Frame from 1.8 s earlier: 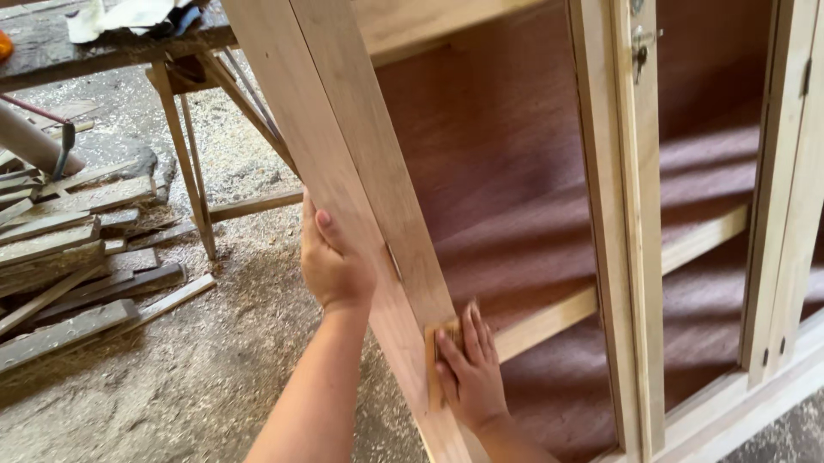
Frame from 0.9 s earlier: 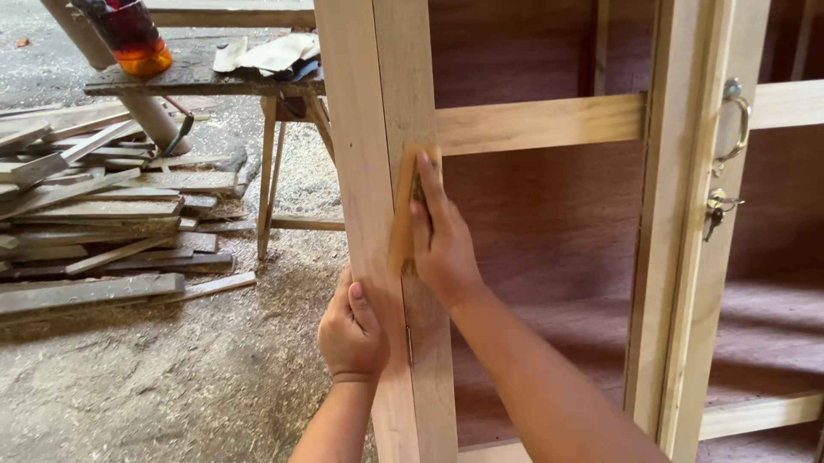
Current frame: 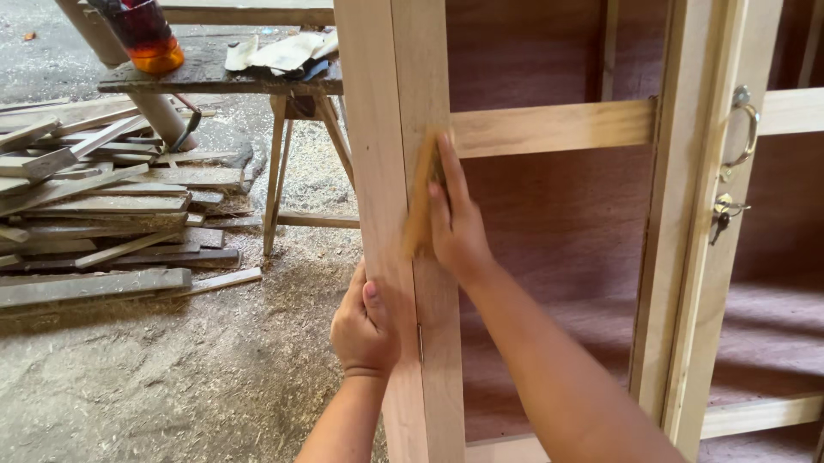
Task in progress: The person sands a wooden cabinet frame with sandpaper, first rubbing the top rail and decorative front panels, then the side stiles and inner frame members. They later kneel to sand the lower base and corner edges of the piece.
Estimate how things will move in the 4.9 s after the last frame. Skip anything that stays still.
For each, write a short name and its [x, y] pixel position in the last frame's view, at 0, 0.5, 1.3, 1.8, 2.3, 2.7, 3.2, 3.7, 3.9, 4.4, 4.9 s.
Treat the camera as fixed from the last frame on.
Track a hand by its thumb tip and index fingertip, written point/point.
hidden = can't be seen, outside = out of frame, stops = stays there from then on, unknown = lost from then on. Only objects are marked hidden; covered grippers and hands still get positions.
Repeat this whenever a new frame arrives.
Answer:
orange sandpaper sheet: [425, 193] [438, 377] [438, 307] [438, 241] [448, 441] [433, 230] [424, 180] [449, 404] [454, 394] [447, 376] [471, 388]
left hand: [371, 282]/[370, 256] [368, 280]/[365, 257] [371, 282]/[368, 258] [370, 280]/[370, 255] [369, 275]/[371, 253] [371, 278]/[371, 254] [374, 278]/[372, 251] [372, 271]/[365, 245] [421, 363]/[402, 321] [470, 424]/[457, 387] [472, 429]/[478, 394]
right hand: [436, 194]/[448, 148] [470, 348]/[446, 346] [443, 286]/[442, 295] [442, 225]/[438, 232] [440, 411]/[448, 385] [428, 233]/[457, 189] [394, 196]/[394, 148] [445, 387]/[486, 341] [446, 387]/[474, 339] [502, 385]/[500, 351] [488, 395]/[476, 379]

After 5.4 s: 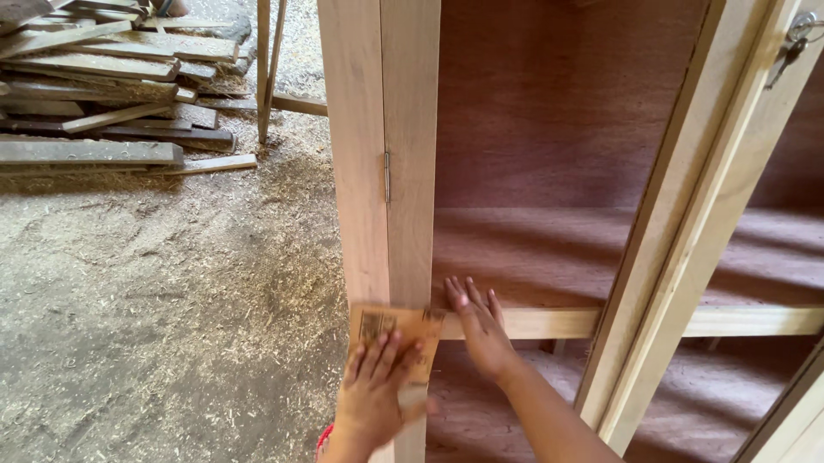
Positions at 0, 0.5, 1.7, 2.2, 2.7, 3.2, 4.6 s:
orange sandpaper sheet: [393, 354] [385, 351] [372, 344] [370, 150] outside [379, 190] [370, 101]
left hand: [425, 377]/[419, 325] [420, 365]/[408, 328] [386, 328]/[367, 291] [375, 155]/[357, 105] outside [387, 190]/[372, 139] [378, 106]/[361, 36]
right hand: [459, 299]/[448, 278] [464, 297]/[449, 278] [455, 275]/[451, 249] [451, 135]/[441, 134] [443, 153]/[441, 168] [431, 7]/outside [445, 124]/[468, 65]

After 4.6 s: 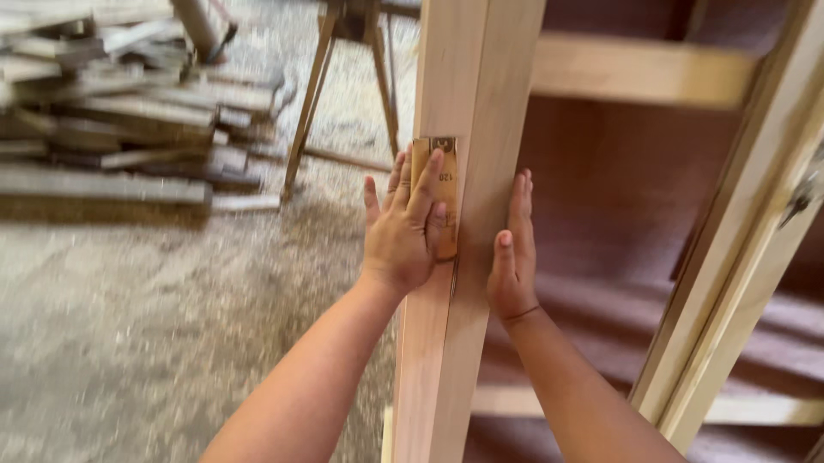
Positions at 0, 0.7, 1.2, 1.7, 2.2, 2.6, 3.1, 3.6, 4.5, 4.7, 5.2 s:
orange sandpaper sheet: [435, 199] [417, 448] [428, 309] [406, 458] [420, 309] outside [422, 308] outside [413, 331] [415, 362] [426, 350]
left hand: [441, 203]/[434, 149] [419, 454]/[418, 422] [434, 320]/[429, 287] [417, 453]/[412, 422] [424, 298]/[423, 274] [410, 459]/[404, 430] [421, 303]/[415, 276] outside [438, 334]/[435, 300] [445, 373]/[448, 343] [454, 354]/[462, 324]
right hand: [505, 231]/[521, 177] [470, 399]/[492, 358] [460, 443]/[471, 395] [444, 434]/[463, 382] [453, 431]/[468, 374] [464, 435]/[485, 370] [455, 436]/[478, 383] [455, 427]/[481, 374] [458, 451]/[478, 385] [457, 456]/[482, 390] outside/[478, 401]

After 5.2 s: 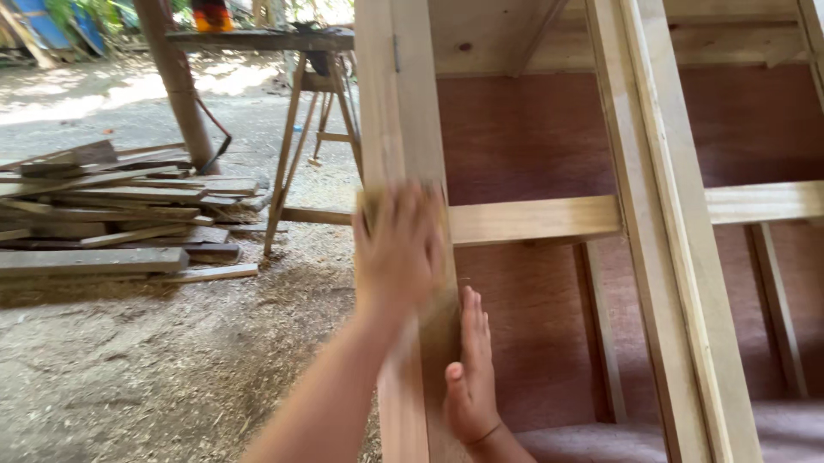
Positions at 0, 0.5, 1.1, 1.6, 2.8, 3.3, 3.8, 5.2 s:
orange sandpaper sheet: [402, 238] [403, 379] [394, 166] [432, 379] [439, 420] [421, 219] [431, 298] [443, 440]
left hand: [432, 238]/[430, 191] [442, 394]/[441, 344] [428, 174]/[426, 132] [407, 354]/[410, 312] [386, 289]/[376, 279] [382, 290]/[375, 282] [376, 286]/[376, 284] [375, 284]/[377, 282]
right hand: [456, 362]/[473, 295] [455, 361]/[484, 293] [451, 366]/[479, 292] [451, 378]/[449, 329] [444, 421]/[445, 370] [424, 238]/[446, 191] [448, 316]/[458, 277] [447, 435]/[465, 385]

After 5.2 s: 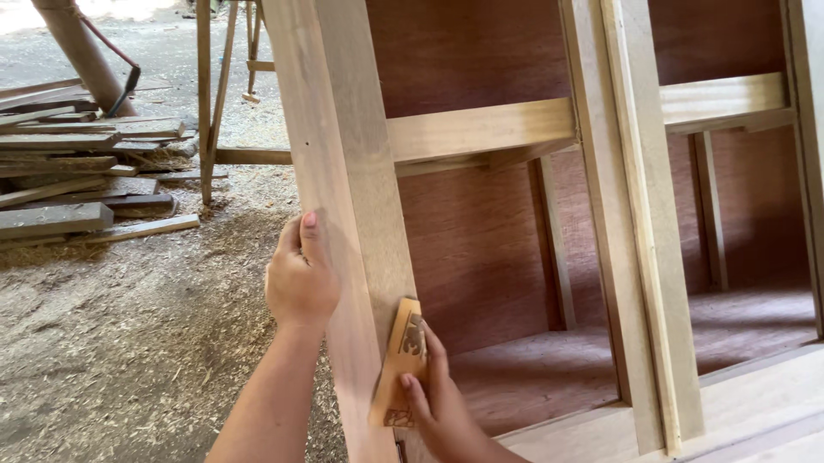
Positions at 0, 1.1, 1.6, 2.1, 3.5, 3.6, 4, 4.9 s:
orange sandpaper sheet: [400, 364] [374, 234] [392, 296] [403, 336] [368, 212] [368, 201] [404, 309] [421, 357]
left hand: [311, 215]/[317, 214] [311, 214]/[314, 215] [311, 212]/[317, 217] [311, 222]/[317, 218] [311, 211]/[321, 209] [310, 209]/[322, 210] [312, 206]/[323, 203] [326, 230]/[316, 214]
right hand: [403, 358]/[420, 310] [376, 236]/[401, 194] [366, 299]/[356, 247] [365, 345]/[367, 291] [357, 224]/[361, 166] [363, 221]/[366, 167] [398, 305]/[409, 252] [403, 353]/[433, 296]

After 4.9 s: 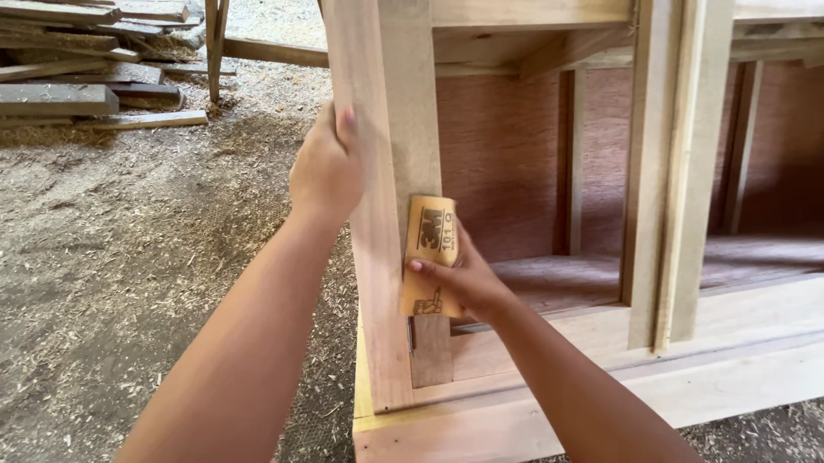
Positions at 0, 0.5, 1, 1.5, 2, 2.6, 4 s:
orange sandpaper sheet: [431, 256] [472, 203] [410, 366] [427, 379] [422, 387] [496, 363] [495, 345]
left hand: [348, 112]/[336, 98] [437, 258]/[437, 147] [445, 440]/[439, 355] [459, 446]/[469, 373] [436, 438]/[451, 389] [489, 419]/[507, 386] [499, 358]/[513, 312]
right hand: [416, 248]/[448, 201] [457, 234]/[447, 207] [442, 378]/[447, 370] [537, 306]/[531, 295] [539, 313]/[529, 296] [560, 285]/[530, 290] [635, 289]/[664, 255]

